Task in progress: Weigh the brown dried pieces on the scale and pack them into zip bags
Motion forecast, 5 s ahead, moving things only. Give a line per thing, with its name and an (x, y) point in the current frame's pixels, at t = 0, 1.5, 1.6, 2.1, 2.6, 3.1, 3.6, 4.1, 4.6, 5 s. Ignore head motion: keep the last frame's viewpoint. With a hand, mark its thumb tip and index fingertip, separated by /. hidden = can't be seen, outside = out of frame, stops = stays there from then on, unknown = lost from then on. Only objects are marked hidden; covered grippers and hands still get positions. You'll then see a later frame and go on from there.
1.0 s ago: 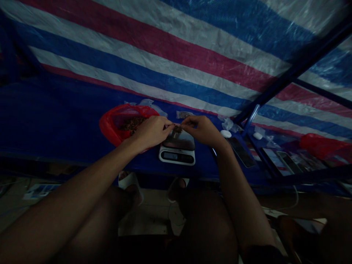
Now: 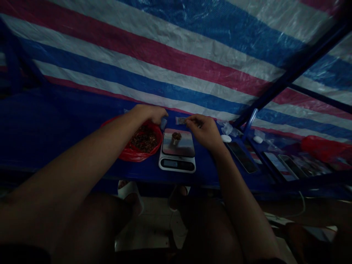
small clear plastic cup: (175, 140) (175, 137) (175, 137) (175, 132) (177, 125) (185, 119) (180, 139) stops
small clear zip bag: hidden (166, 135) (166, 134) (164, 134) (168, 129) (165, 110) (173, 111) (171, 117) (167, 123) (167, 123)
portion of brown dried pieces: (177, 136) (176, 135) (176, 135) (174, 132) (174, 126) (174, 121) (175, 117) (172, 121) (169, 125) (169, 125)
right hand: (186, 121)/(183, 124) (175, 141)/(174, 135) (175, 140)/(173, 136) (174, 139)/(171, 130) (171, 128)/(172, 115) (184, 123)/(186, 110) (180, 141)/(177, 131) (178, 132)/(178, 127) (181, 129)/(180, 127) (180, 129)/(179, 128)

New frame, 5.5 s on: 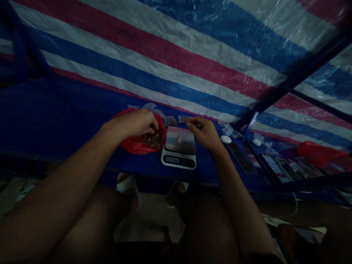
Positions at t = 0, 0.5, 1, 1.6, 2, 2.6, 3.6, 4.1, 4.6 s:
left hand: (151, 131)/(157, 134) (181, 130)/(190, 136) (187, 132)/(194, 135) (166, 129)/(169, 132) (187, 133)/(187, 136) (146, 150)/(144, 152) unknown
right hand: (186, 124)/(184, 124) (191, 120)/(189, 122) (197, 114)/(195, 116) (160, 156)/(157, 159) (177, 149)/(175, 153) (186, 126)/(185, 130) (180, 122)/(180, 126) (154, 133)/(152, 137) (151, 136)/(149, 137)

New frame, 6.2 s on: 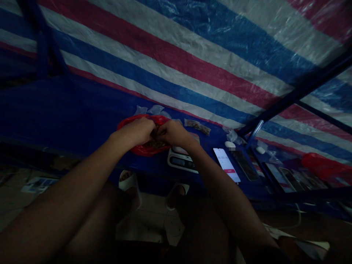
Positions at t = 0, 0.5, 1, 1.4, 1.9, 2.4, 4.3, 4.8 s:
portion of brown dried pieces: hidden (163, 130) (190, 131) (189, 135) stops
left hand: (151, 137)/(154, 137) (151, 138)/(152, 138) (150, 139)/(153, 139) (152, 138)/(153, 139) (151, 136)/(156, 137) (160, 131)/(164, 133) (178, 128)/(180, 131) unknown
right hand: (162, 137)/(156, 139) (166, 134)/(160, 134) (190, 132)/(188, 132) (189, 135)/(187, 134) (190, 137)/(186, 134) (195, 122)/(192, 120) (197, 121)/(192, 123) (154, 143)/(151, 139)

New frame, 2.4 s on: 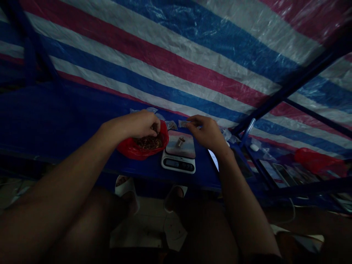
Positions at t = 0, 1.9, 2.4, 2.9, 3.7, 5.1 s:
left hand: (153, 134)/(158, 136) (170, 130)/(173, 133) unknown
right hand: (187, 124)/(185, 122) (189, 123)/(185, 124) (148, 146)/(145, 142) (154, 138)/(151, 141) (187, 137)/(181, 140) (185, 136)/(179, 133)

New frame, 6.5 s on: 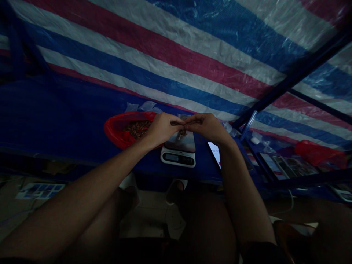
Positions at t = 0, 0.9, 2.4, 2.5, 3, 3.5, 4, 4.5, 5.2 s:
left hand: (184, 127)/(188, 126) (182, 130)/(189, 131) (184, 115)/(180, 110) (184, 114)/(178, 110) (181, 125)/(183, 121) (183, 129)/(184, 125) (181, 126)/(184, 125) (173, 135)/(171, 138) (169, 127)/(170, 129)
right hand: (184, 129)/(183, 125) (189, 132)/(187, 130) (175, 124)/(179, 115) (176, 122)/(178, 116) (188, 126)/(185, 128) (191, 128)/(187, 129) (190, 128)/(186, 130) (188, 129)/(183, 131) (189, 120)/(186, 123)

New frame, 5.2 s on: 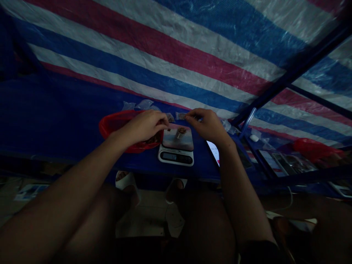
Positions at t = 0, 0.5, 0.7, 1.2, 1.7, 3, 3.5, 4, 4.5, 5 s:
small clear plastic cup: (180, 133) (180, 133) (180, 133) (180, 133) (180, 133) (180, 133) (180, 133) (180, 132) (178, 129) (173, 126)
small clear zip bag: (169, 117) (169, 117) (169, 117) (169, 117) (169, 117) hidden (164, 91) (161, 111) (158, 128) (162, 127)
portion of brown dried pieces: (171, 119) (171, 119) (171, 119) (171, 119) (171, 119) hidden (164, 93) hidden hidden hidden
portion of brown dried pieces: (181, 131) (181, 131) (181, 131) (181, 131) (181, 130) (182, 130) (182, 130) (182, 129) (179, 127) (172, 125)
left hand: (166, 126)/(167, 128) (147, 128)/(150, 130) (148, 128)/(150, 131) (152, 121)/(152, 124) (155, 121)/(156, 122) unknown
right hand: (186, 118)/(184, 121) (173, 125)/(168, 127) (171, 124)/(168, 127) (186, 124)/(181, 124) (186, 126)/(181, 129) (189, 122)/(185, 124) (187, 137)/(184, 128) (180, 137)/(179, 132) (176, 133)/(175, 128) (172, 131)/(169, 123)

